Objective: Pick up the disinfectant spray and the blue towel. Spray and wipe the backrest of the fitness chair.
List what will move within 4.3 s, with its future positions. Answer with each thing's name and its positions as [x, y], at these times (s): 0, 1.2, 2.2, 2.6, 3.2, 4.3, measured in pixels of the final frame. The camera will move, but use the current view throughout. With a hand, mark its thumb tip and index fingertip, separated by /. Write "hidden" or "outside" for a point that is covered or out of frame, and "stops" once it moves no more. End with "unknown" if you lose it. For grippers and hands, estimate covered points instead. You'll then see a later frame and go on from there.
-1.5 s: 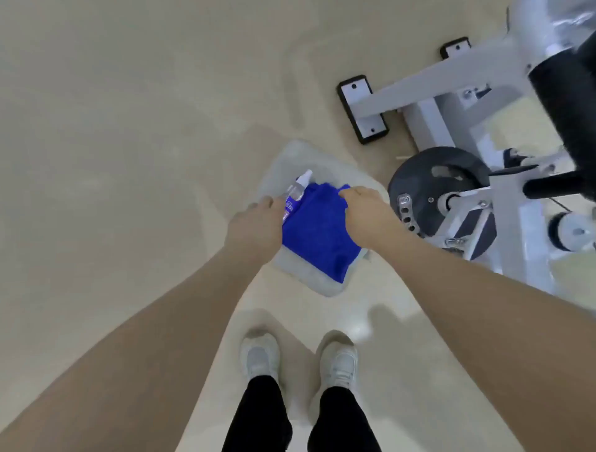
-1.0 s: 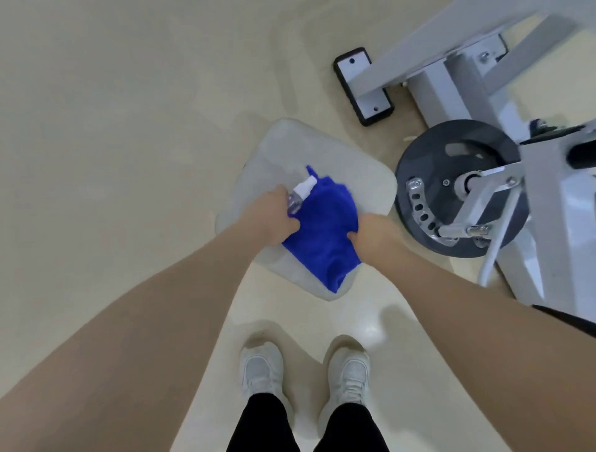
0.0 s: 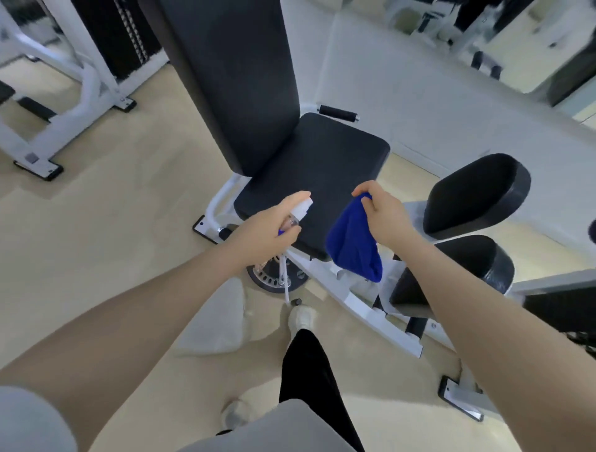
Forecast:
small clear spray bottle with white nozzle: [292, 219] [268, 132] outside outside outside [206, 13]
blue towel: [355, 242] [294, 158] [317, 64] [305, 27] [260, 3] outside
left hand: [297, 224]/[310, 188] [280, 137]/[289, 101] [238, 17]/outside [249, 3]/outside [183, 12]/outside [194, 27]/outside
right hand: [369, 196]/[353, 194] [288, 115]/[280, 117] [313, 49]/[314, 49] [310, 15]/[314, 28] outside outside

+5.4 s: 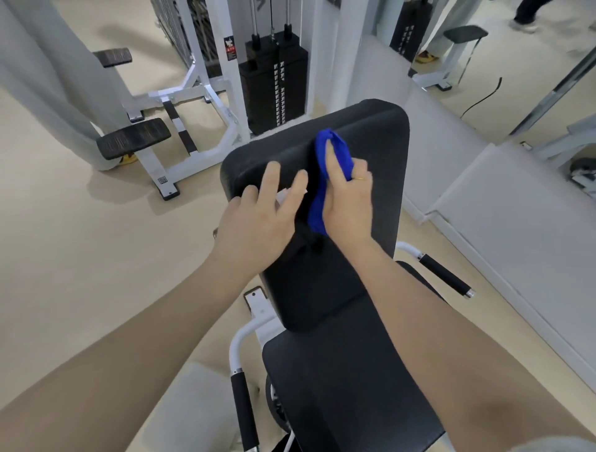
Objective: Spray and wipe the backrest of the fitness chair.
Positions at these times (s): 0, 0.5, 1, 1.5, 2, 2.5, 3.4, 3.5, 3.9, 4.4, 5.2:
small clear spray bottle with white nozzle: [281, 197] [286, 210] [286, 227] [302, 206] [230, 210] [235, 203] [316, 201] [318, 209] [322, 216] [298, 216] [225, 253]
blue towel: [326, 172] [341, 181] [382, 210] [291, 200] [303, 166] [353, 154] [370, 204] [372, 208] [374, 223] [352, 178] [287, 185]
left hand: [280, 206]/[291, 173] [252, 219]/[295, 198] [316, 224]/[345, 199] [271, 217]/[285, 192] [242, 204]/[230, 158] [243, 206]/[234, 162] [301, 209]/[307, 196] [300, 214]/[302, 210] [301, 221]/[305, 213] [295, 225]/[292, 220] [231, 259]/[237, 204]
right hand: [333, 183]/[329, 139] [352, 203]/[334, 161] [392, 212]/[395, 174] [305, 227]/[289, 199] [314, 180]/[300, 132] [361, 144]/[364, 108] unknown

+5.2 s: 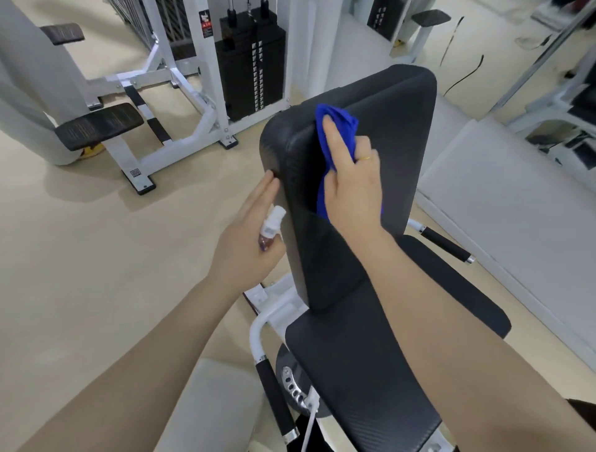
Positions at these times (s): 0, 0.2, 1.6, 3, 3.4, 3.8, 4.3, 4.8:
small clear spray bottle with white nozzle: [269, 231] [268, 245] [293, 264] [374, 266] [364, 255] [365, 256] [354, 274] [282, 267]
blue towel: [332, 154] [287, 209] [350, 214] [395, 219] [395, 221] [399, 229] [378, 227] [327, 219]
left hand: [274, 237]/[279, 177] [276, 251]/[286, 195] [300, 257]/[281, 220] [359, 267]/[369, 234] [352, 261]/[360, 232] [357, 261]/[363, 232] [357, 273]/[359, 267] [292, 258]/[290, 265]
right hand: [341, 168]/[334, 116] [302, 227]/[271, 192] [356, 223]/[356, 184] [409, 214]/[421, 184] [407, 220]/[420, 191] [405, 226]/[417, 198] [389, 220]/[404, 189] [338, 239]/[318, 203]

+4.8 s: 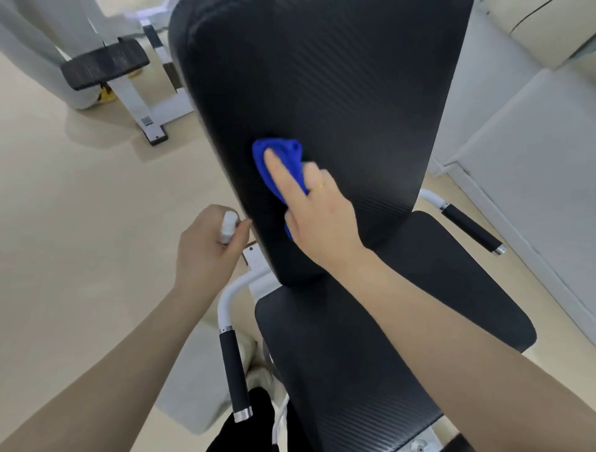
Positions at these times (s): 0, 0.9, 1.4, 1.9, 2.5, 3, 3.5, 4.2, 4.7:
small clear spray bottle with white nozzle: [227, 230] [226, 230] [244, 252] [232, 266] [245, 268] [255, 259] [260, 264] [264, 271] [266, 273]
blue towel: [283, 171] [284, 194] [267, 208] [269, 251] [295, 245] [364, 221] [353, 237] [314, 283] [342, 271]
left hand: [243, 219]/[237, 228] [240, 228]/[240, 213] [254, 252]/[258, 247] [247, 259]/[250, 258] [262, 261]/[261, 260] [275, 250]/[255, 245] [274, 251]/[258, 252] [279, 259]/[262, 262] [279, 261]/[263, 264]
right hand: [298, 200]/[272, 147] [301, 209]/[276, 180] [281, 224]/[256, 193] [282, 264]/[257, 237] [279, 254]/[286, 247] [362, 236]/[369, 205] [364, 238]/[372, 209] [330, 277]/[348, 252] [360, 262]/[374, 246]

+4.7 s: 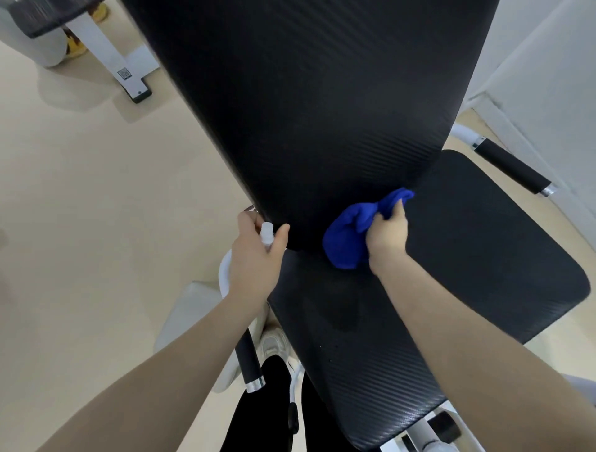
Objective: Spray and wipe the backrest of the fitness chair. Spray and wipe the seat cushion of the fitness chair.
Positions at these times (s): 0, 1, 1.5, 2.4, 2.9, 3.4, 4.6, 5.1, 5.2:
small clear spray bottle with white nozzle: [267, 237] [240, 207] [239, 206] [404, 221] [469, 225] [486, 198] [458, 266] [420, 212] [428, 222]
blue towel: [357, 229] [351, 148] [341, 144] [471, 247] [514, 278] [533, 281] [523, 306] [480, 268] [538, 264]
left hand: [282, 222]/[263, 227] [266, 192]/[240, 192] [266, 189]/[241, 195] [415, 217]/[421, 204] [472, 225]/[476, 209] [482, 216]/[512, 185] [458, 271]/[476, 256] [417, 222]/[422, 197] [424, 231]/[430, 209]
right hand: [379, 217]/[395, 198] [352, 173]/[364, 105] [348, 170]/[346, 100] [499, 227]/[486, 191] [546, 258]/[539, 228] [562, 260]/[557, 226] [557, 302]/[567, 264] [474, 264]/[459, 229] [549, 266]/[542, 228]

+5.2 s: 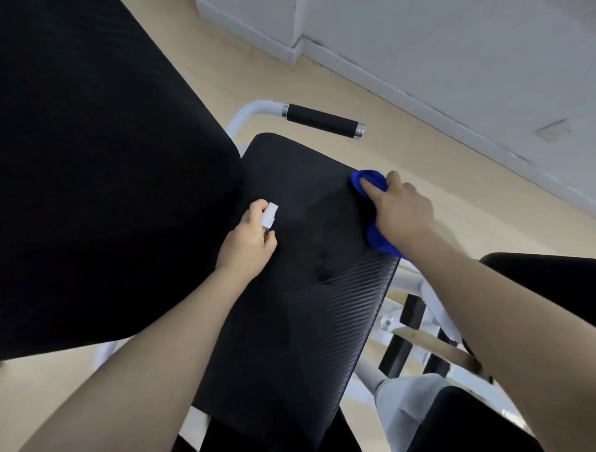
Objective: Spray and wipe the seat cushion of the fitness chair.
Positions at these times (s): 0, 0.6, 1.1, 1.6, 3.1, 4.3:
small clear spray bottle with white nozzle: [268, 220] [279, 225] [277, 227] [248, 221] [237, 223] [268, 283]
blue towel: [373, 207] [375, 237] [346, 239] [339, 230] [291, 190] [360, 258]
left hand: [269, 231]/[264, 206] [275, 236]/[273, 213] [276, 239]/[275, 216] [261, 231]/[244, 211] [246, 226]/[229, 207] [265, 293]/[280, 260]
right hand: [380, 205]/[363, 173] [380, 243]/[365, 213] [339, 245]/[317, 217] [315, 237]/[289, 211] [281, 179]/[257, 170] [362, 260]/[351, 231]

